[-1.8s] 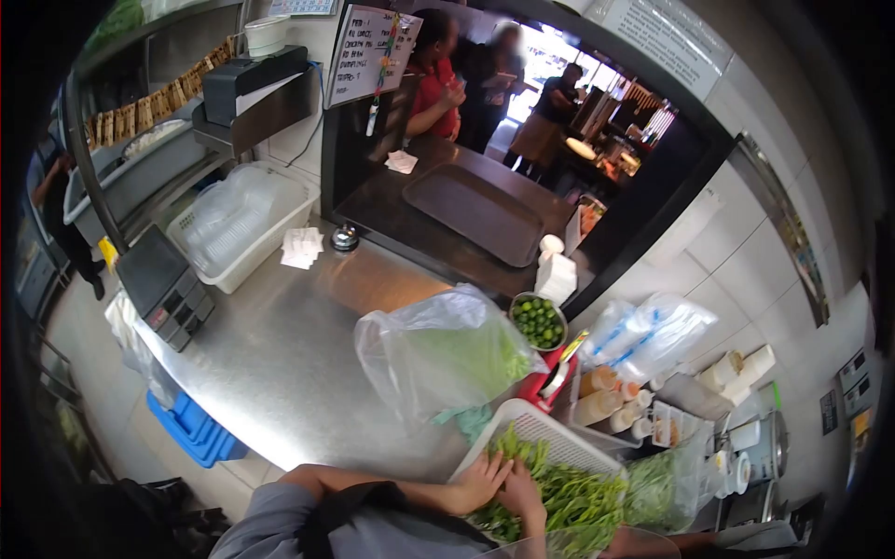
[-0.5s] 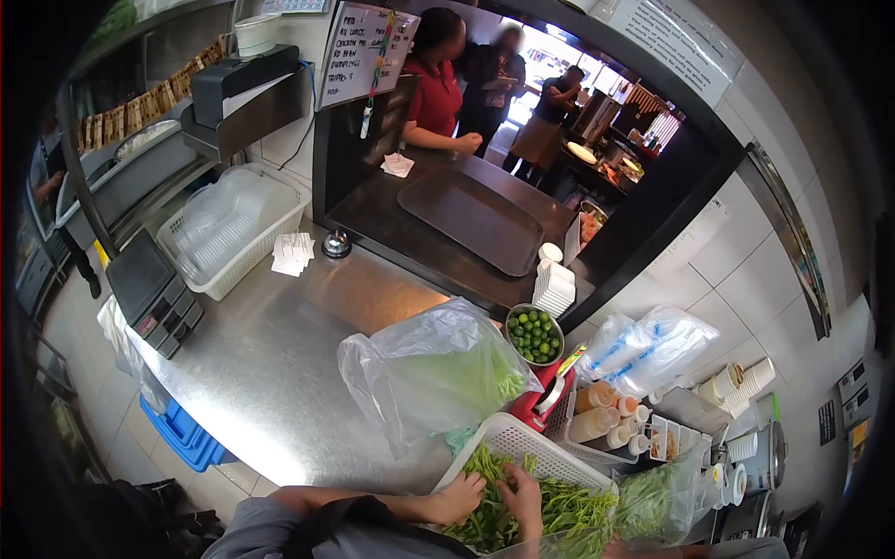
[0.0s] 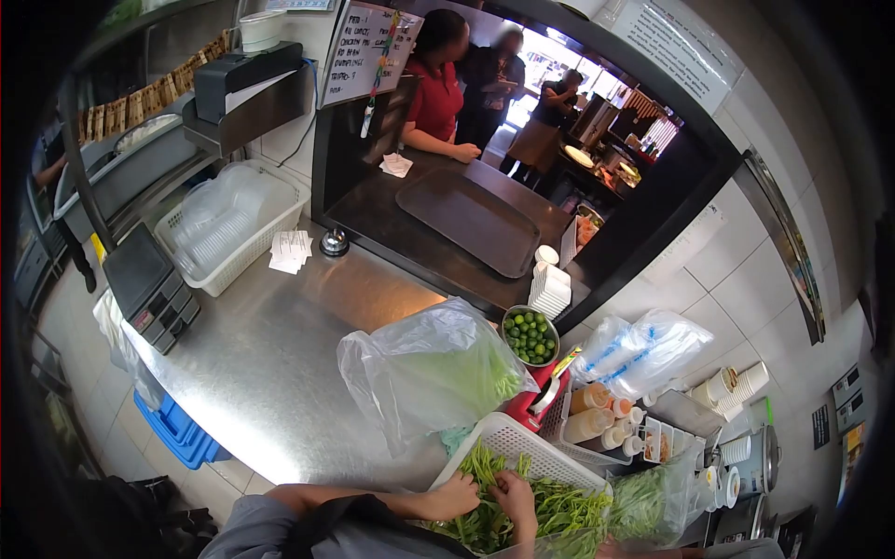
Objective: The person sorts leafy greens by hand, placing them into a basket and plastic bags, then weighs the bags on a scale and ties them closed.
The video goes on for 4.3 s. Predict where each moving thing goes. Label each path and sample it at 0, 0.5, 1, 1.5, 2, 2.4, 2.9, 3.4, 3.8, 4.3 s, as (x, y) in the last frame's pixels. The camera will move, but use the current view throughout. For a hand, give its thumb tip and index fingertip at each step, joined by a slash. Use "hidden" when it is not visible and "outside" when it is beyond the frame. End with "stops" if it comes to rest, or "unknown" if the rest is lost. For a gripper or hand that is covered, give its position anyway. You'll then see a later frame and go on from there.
left hand: (461, 504)/(459, 502) (460, 506)/(460, 503) (460, 508)/(459, 504) (459, 507)/(458, 504) (465, 505)/(468, 499) (483, 490)/(502, 472) (466, 496)/(483, 476) (466, 500)/(469, 488) (459, 500)/(462, 486) (458, 493)/(471, 487)
right hand: (491, 489)/(498, 478) (513, 471)/(521, 465) (504, 485)/(512, 480) (490, 495)/(494, 484) (479, 488)/(488, 464) (478, 487)/(489, 464) (483, 487)/(490, 464) (489, 476)/(506, 453) (471, 480)/(486, 459) (530, 458)/(533, 447)

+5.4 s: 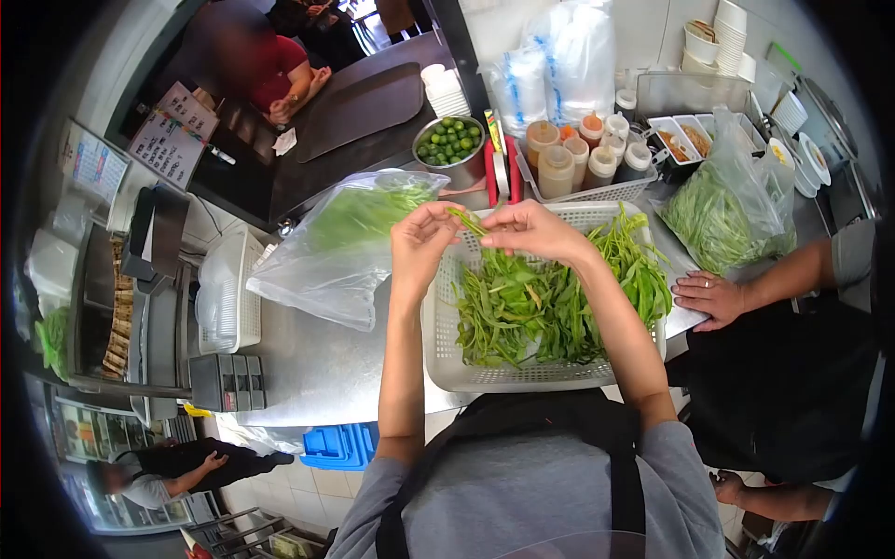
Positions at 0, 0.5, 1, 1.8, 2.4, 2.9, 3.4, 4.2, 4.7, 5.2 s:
small bunch of leafy green stems: (473, 226) (449, 230) hidden hidden hidden hidden hidden hidden (496, 243) (495, 245)
left hand: (455, 218)/(458, 208) (410, 226)/(412, 215) (496, 203)/(496, 202) (486, 208)/(482, 208) (497, 236)/(492, 237) (501, 229)/(500, 234) (497, 269)/(497, 253) (500, 256)/(499, 244) (499, 232)/(497, 221) (495, 230)/(494, 224)
right hand: (485, 241)/(480, 236) (503, 252)/(494, 236) (527, 221)/(526, 195) (524, 246)/(525, 196) (523, 251)/(520, 202) (523, 252)/(518, 202) (521, 253)/(520, 203) (514, 263)/(509, 240) (515, 256)/(521, 253) (509, 246)/(506, 236)

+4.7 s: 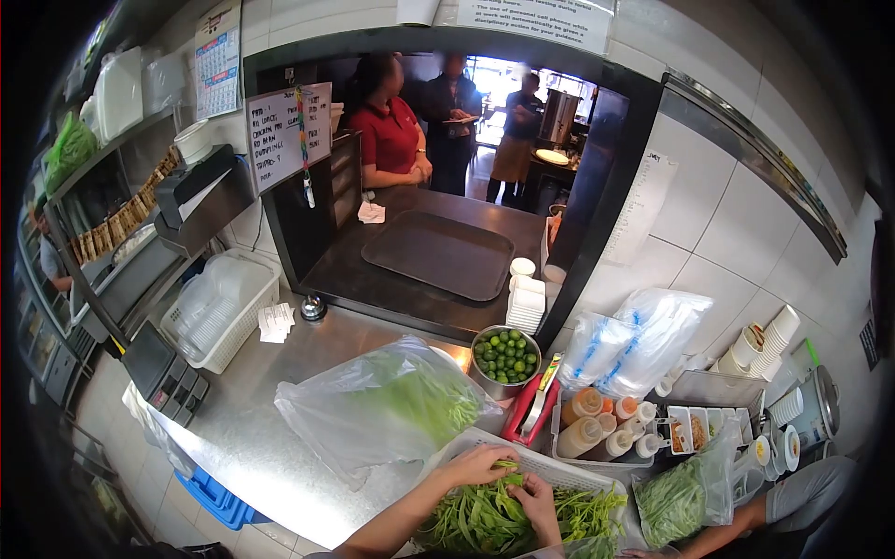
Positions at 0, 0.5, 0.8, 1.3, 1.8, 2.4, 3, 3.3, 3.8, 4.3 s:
small bunch of leafy green stems: (501, 472) (500, 476) (500, 472) (502, 470) (501, 464) (502, 465) (499, 460) (505, 452) (489, 474) (419, 501)
left hand: (512, 470)/(515, 459) (508, 465)/(508, 458) (510, 466)/(514, 457) (509, 463)/(522, 445) (508, 456)/(520, 442) (505, 460)/(515, 450) (503, 462)/(512, 453) (513, 453)/(517, 446) (512, 436)/(519, 433) (442, 448)/(456, 461)
right hand: (508, 487)/(514, 487) (512, 483)/(513, 473) (513, 483)/(512, 473) (509, 484)/(513, 468) (515, 486)/(518, 479) (573, 490)/(565, 483) (565, 482)/(568, 477) (609, 452)/(610, 446) (512, 471)/(512, 459) (620, 464)/(618, 460)

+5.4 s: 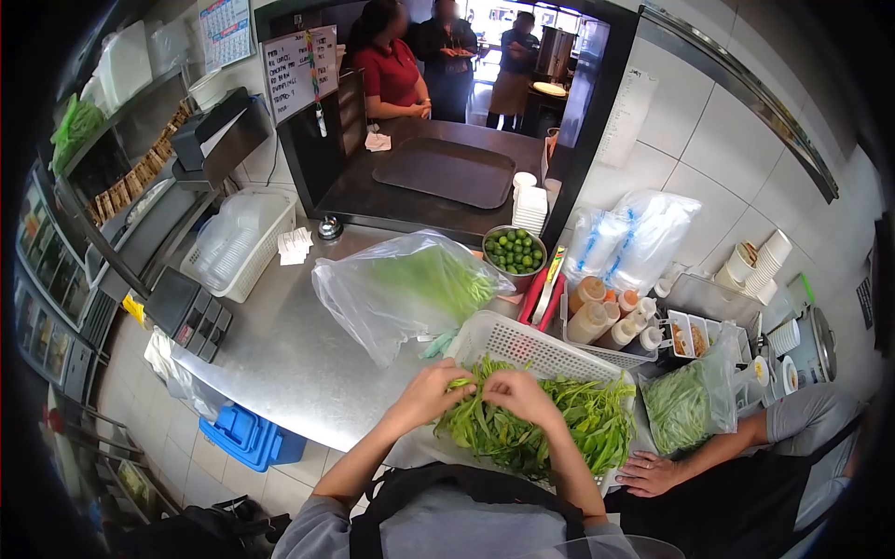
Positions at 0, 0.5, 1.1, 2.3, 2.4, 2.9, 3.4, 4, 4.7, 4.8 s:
small bunch of leafy green stems: (464, 391) (483, 384) (445, 348) (482, 366) (481, 366) (476, 370) (475, 369) (474, 366) (473, 361) (467, 368)
left hand: (472, 388)/(473, 378) (497, 388)/(491, 377) (457, 310)/(454, 317) (494, 352)/(498, 344) (495, 370)/(504, 364) (492, 361)/(493, 354) (491, 362)/(491, 360) (495, 351)/(497, 350) (507, 323)/(506, 328) (507, 339)/(506, 334)
right hand: (486, 399)/(488, 391) (511, 375)/(509, 365) (579, 320)/(567, 315) (516, 384)/(517, 382) (490, 383)/(493, 379) (514, 372)/(514, 362) (504, 377)/(510, 372) (527, 385)/(537, 380) (552, 339)/(554, 332) (551, 341)/(554, 335)

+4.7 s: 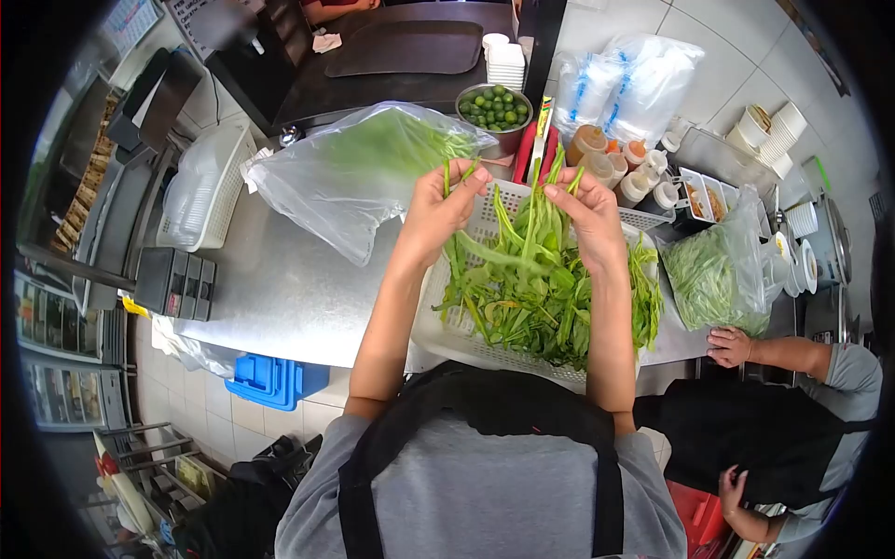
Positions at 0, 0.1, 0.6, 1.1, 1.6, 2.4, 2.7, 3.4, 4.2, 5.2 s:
small bunch of leafy green stems: (453, 231) (449, 241) (426, 230) (449, 229) (470, 237) (422, 245) (459, 255) (453, 273) (482, 247) (455, 219)
handful of long leafy green stalks: (545, 238) (538, 231) (541, 244) (551, 278) hidden hidden hidden hidden hidden hidden
left hand: (486, 175)/(488, 183) (492, 196)/(491, 191) (436, 185)/(454, 182) (457, 183)/(472, 172) (490, 225)/(489, 221) (446, 203)/(468, 197) (486, 229)/(494, 216) (478, 249)/(482, 236) (509, 222)/(509, 210) (501, 199)/(496, 193)
right hand: (549, 190)/(551, 181) (550, 194)/(552, 186) (571, 221)/(566, 211) (546, 244)/(552, 221) (502, 232)/(499, 226) (627, 274)/(637, 258) (527, 261)/(538, 243) (585, 259)/(578, 241) (628, 295)/(636, 276) (578, 232)/(578, 224)

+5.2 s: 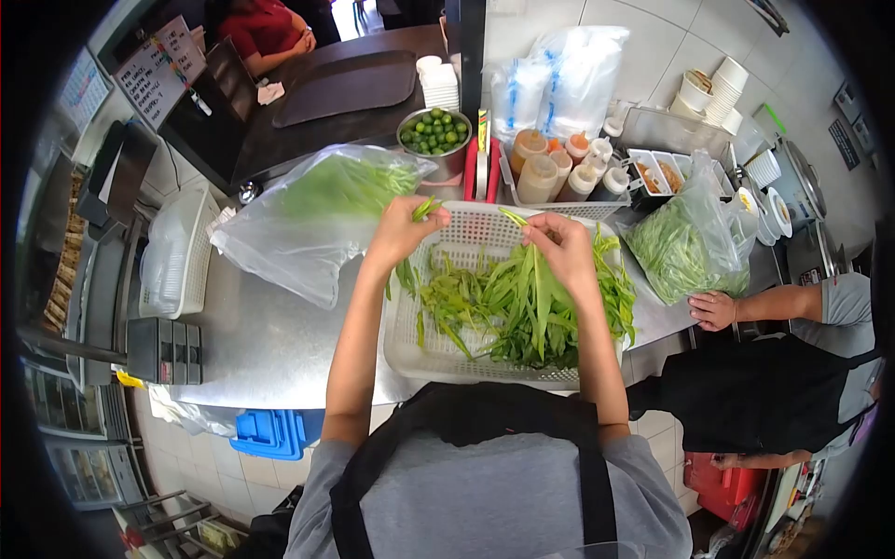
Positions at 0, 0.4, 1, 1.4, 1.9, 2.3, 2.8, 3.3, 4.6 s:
clear plastic bag with a bundle of greens: (319, 217) (319, 217) (319, 217) (319, 217) (319, 217) (319, 217) (319, 217) (331, 211) (237, 302)
small bunch of leafy green stems: (408, 249) (410, 255) (443, 308) (404, 331) (423, 304) (442, 313) (417, 348) (298, 408) hidden
left hand: (448, 220)/(442, 216) (450, 219)/(447, 212) (475, 311)/(493, 299) (417, 300)/(422, 296) (406, 224)/(423, 221) (397, 218)/(408, 250) (448, 314)/(466, 301) (257, 217)/(252, 181) (198, 319)/(170, 274)
right hand: (528, 236)/(527, 229) (487, 297)/(485, 292) (493, 284)/(485, 269) (493, 322)/(519, 265) (464, 376)/(431, 347) (623, 320)/(698, 302) (418, 334)/(416, 309) (278, 383)/(296, 312) (240, 332)/(237, 321)

